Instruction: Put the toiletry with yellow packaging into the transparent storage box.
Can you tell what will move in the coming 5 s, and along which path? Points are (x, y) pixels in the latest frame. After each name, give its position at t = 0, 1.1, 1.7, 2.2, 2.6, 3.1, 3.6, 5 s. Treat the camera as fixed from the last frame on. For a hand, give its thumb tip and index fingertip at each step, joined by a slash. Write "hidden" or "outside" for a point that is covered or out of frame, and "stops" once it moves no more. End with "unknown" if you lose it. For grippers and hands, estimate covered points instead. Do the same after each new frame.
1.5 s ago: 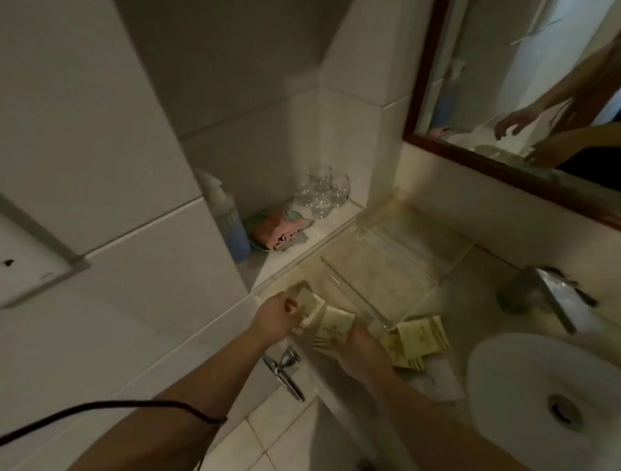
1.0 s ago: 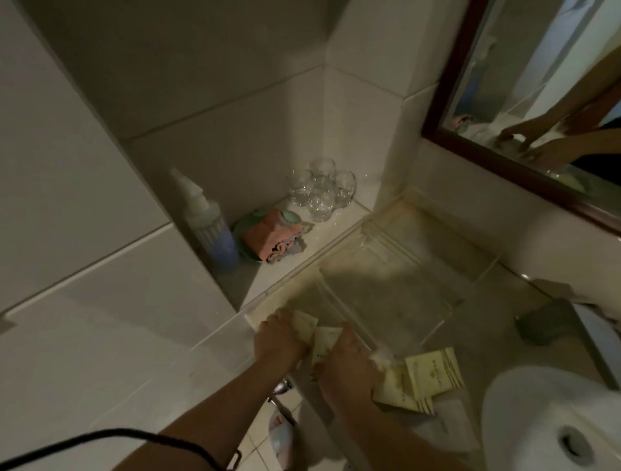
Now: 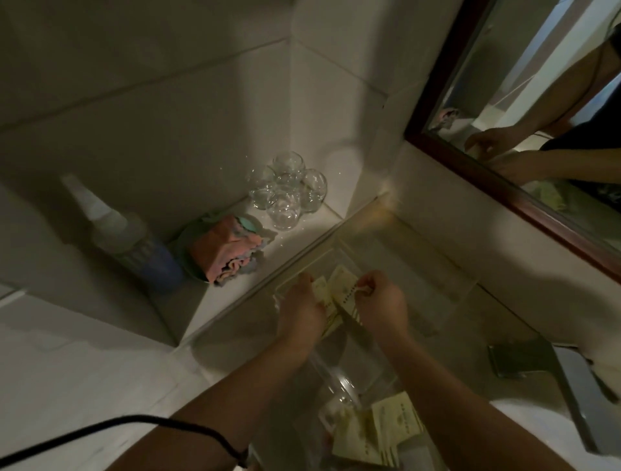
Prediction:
small yellow toiletry packet: (323, 303) (300, 293) (309, 302) stops
small yellow toiletry packet: (345, 290) (328, 277) (337, 285) stops
small yellow toiletry packet: (359, 439) (359, 439) (359, 439) (359, 439) (362, 435) (354, 430) (346, 404) (345, 339)
small yellow toiletry packet: (398, 418) (398, 418) (398, 418) (398, 418) (397, 417) (404, 423) (399, 383) (367, 320)
left hand: (319, 302)/(314, 281) (329, 333)/(328, 303) (343, 349)/(341, 329) (374, 422)/(365, 416) (366, 444)/(339, 402) (350, 443)/(338, 426) (332, 380)/(332, 391) (353, 381)/(354, 345)
right hand: (365, 295)/(357, 286) (340, 308)/(332, 284) (377, 334)/(367, 302) (432, 419)/(449, 393) (397, 432)/(421, 397) (421, 420)/(427, 422) (422, 391)/(427, 388) (364, 351)/(362, 319)

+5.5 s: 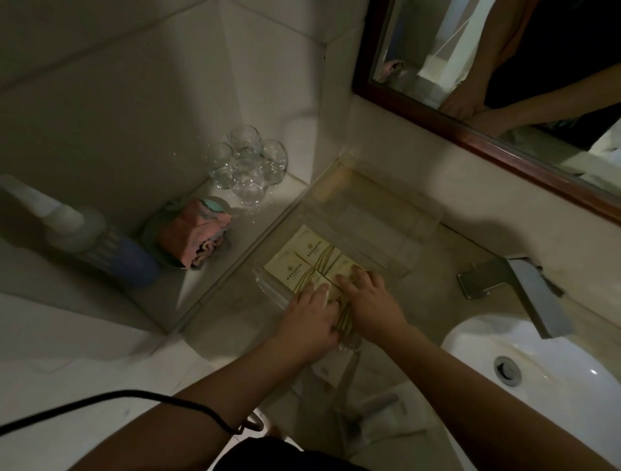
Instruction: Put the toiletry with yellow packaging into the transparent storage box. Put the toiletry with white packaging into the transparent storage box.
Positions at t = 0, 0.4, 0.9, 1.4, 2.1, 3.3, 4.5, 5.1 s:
small yellow toiletry packet: (325, 290) (331, 295) (338, 311) (338, 311) hidden hidden hidden hidden
small translucent white sachet: (330, 372) (330, 372) (336, 363) (325, 376) (286, 267) (280, 265) (291, 279) (291, 279)
razor in translucent white wrapper: (381, 416) (381, 416) (365, 417) (362, 397) (349, 310) (318, 295) (323, 301) (323, 301)
left hand: (338, 328)/(335, 301) (346, 329)/(347, 306) (341, 382)/(318, 348) (314, 376)/(307, 389) (299, 277)/(272, 266) (296, 297)/(301, 281) outside/(504, 458) outside
right hand: (345, 303)/(339, 271) (373, 309)/(366, 283) (368, 428)/(365, 378) (368, 418)/(368, 394) (352, 329)/(354, 309) (324, 298)/(329, 302) outside outside

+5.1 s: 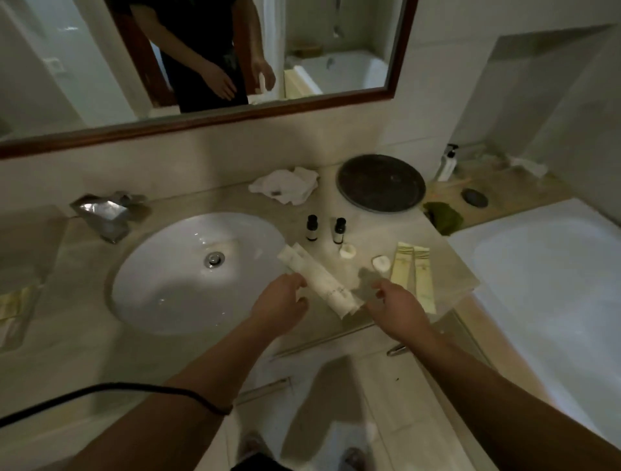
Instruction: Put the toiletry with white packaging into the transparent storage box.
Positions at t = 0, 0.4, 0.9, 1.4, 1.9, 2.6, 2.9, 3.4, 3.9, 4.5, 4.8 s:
long white toiletry packet: (315, 283) (322, 287) (326, 286) (338, 283) (332, 266) (94, 318) outside outside outside outside outside
long white toiletry packet: (325, 277) (327, 280) (332, 283) (341, 279) (333, 262) (108, 303) outside outside outside outside outside
left hand: (304, 298)/(305, 282) (312, 286)/(322, 267) (314, 276)/(317, 271) (324, 275)/(328, 269) (323, 266)/(322, 261) (98, 324)/(102, 315) outside outside outside outside outside
right hand: (362, 302)/(371, 285) (342, 304)/(351, 286) (334, 291)/(346, 289) (361, 277)/(365, 274) (348, 259)/(354, 251) (110, 322)/(96, 311) outside outside outside outside outside

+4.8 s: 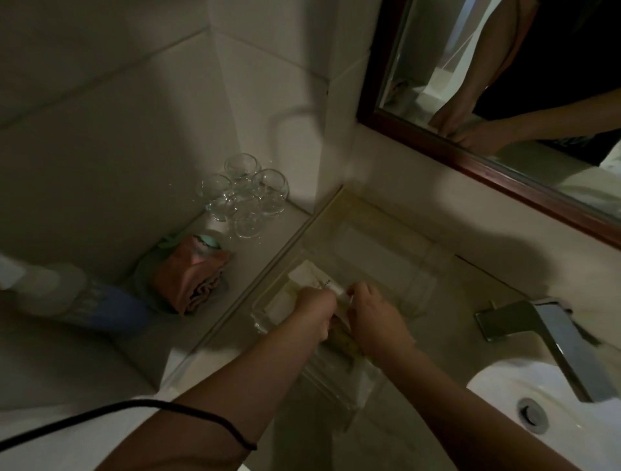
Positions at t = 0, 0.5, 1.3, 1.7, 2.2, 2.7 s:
left hand: (333, 296)/(336, 295) (317, 315)/(316, 284) (326, 322)/(326, 291) (318, 316)/(327, 298) (316, 316)/(325, 289) (369, 390)/(384, 353)
right hand: (349, 308)/(349, 295) (352, 316)/(343, 296) (352, 302)/(353, 296) (365, 341)/(374, 330) (365, 336)/(374, 327) (414, 421)/(429, 406)

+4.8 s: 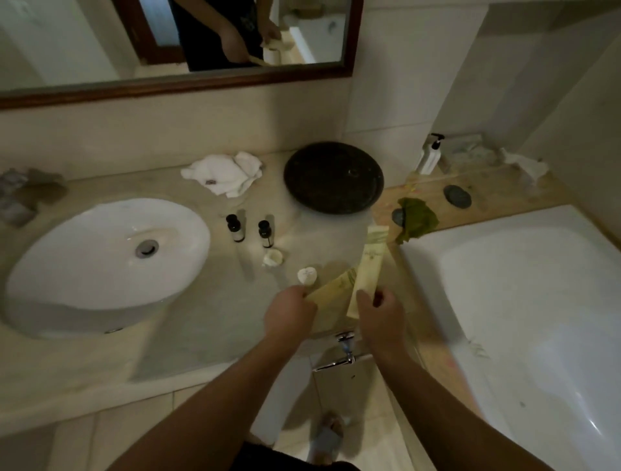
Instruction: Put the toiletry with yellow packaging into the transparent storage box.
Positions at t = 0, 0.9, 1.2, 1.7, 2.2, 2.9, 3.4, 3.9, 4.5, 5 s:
long yellow toiletry packet: (330, 290) outside outside outside outside outside outside outside outside outside
long yellow toiletry packet: (369, 270) outside outside outside outside outside outside outside outside outside
left hand: (308, 305)/(310, 307) outside outside outside outside outside outside outside outside outside
right hand: (361, 292)/(362, 298) outside outside outside outside outside outside outside outside outside

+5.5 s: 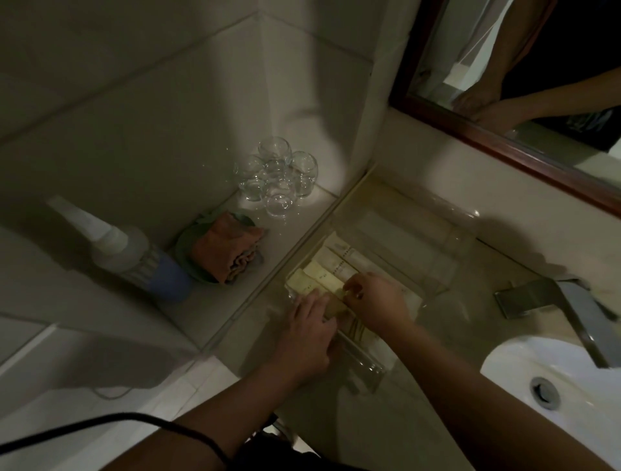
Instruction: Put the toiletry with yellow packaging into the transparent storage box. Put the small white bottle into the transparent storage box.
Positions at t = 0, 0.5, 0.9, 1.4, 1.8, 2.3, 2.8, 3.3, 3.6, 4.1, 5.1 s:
small round white toiletry: hidden hidden hidden hidden outside outside outside outside outside outside (391, 340)
small round white toiletry: hidden hidden hidden hidden outside outside outside outside outside outside (416, 330)
left hand: (327, 343)/(333, 326) (327, 344)/(341, 297) (351, 320)/(347, 283) (363, 338)/(357, 296) outside/(518, 418) outside outside outside outside outside (396, 356)/(392, 339)
right hand: (346, 293)/(344, 286) (347, 293)/(345, 289) (400, 315)/(392, 307) (395, 338)/(386, 316) outside outside outside outside outside outside (415, 346)/(417, 323)

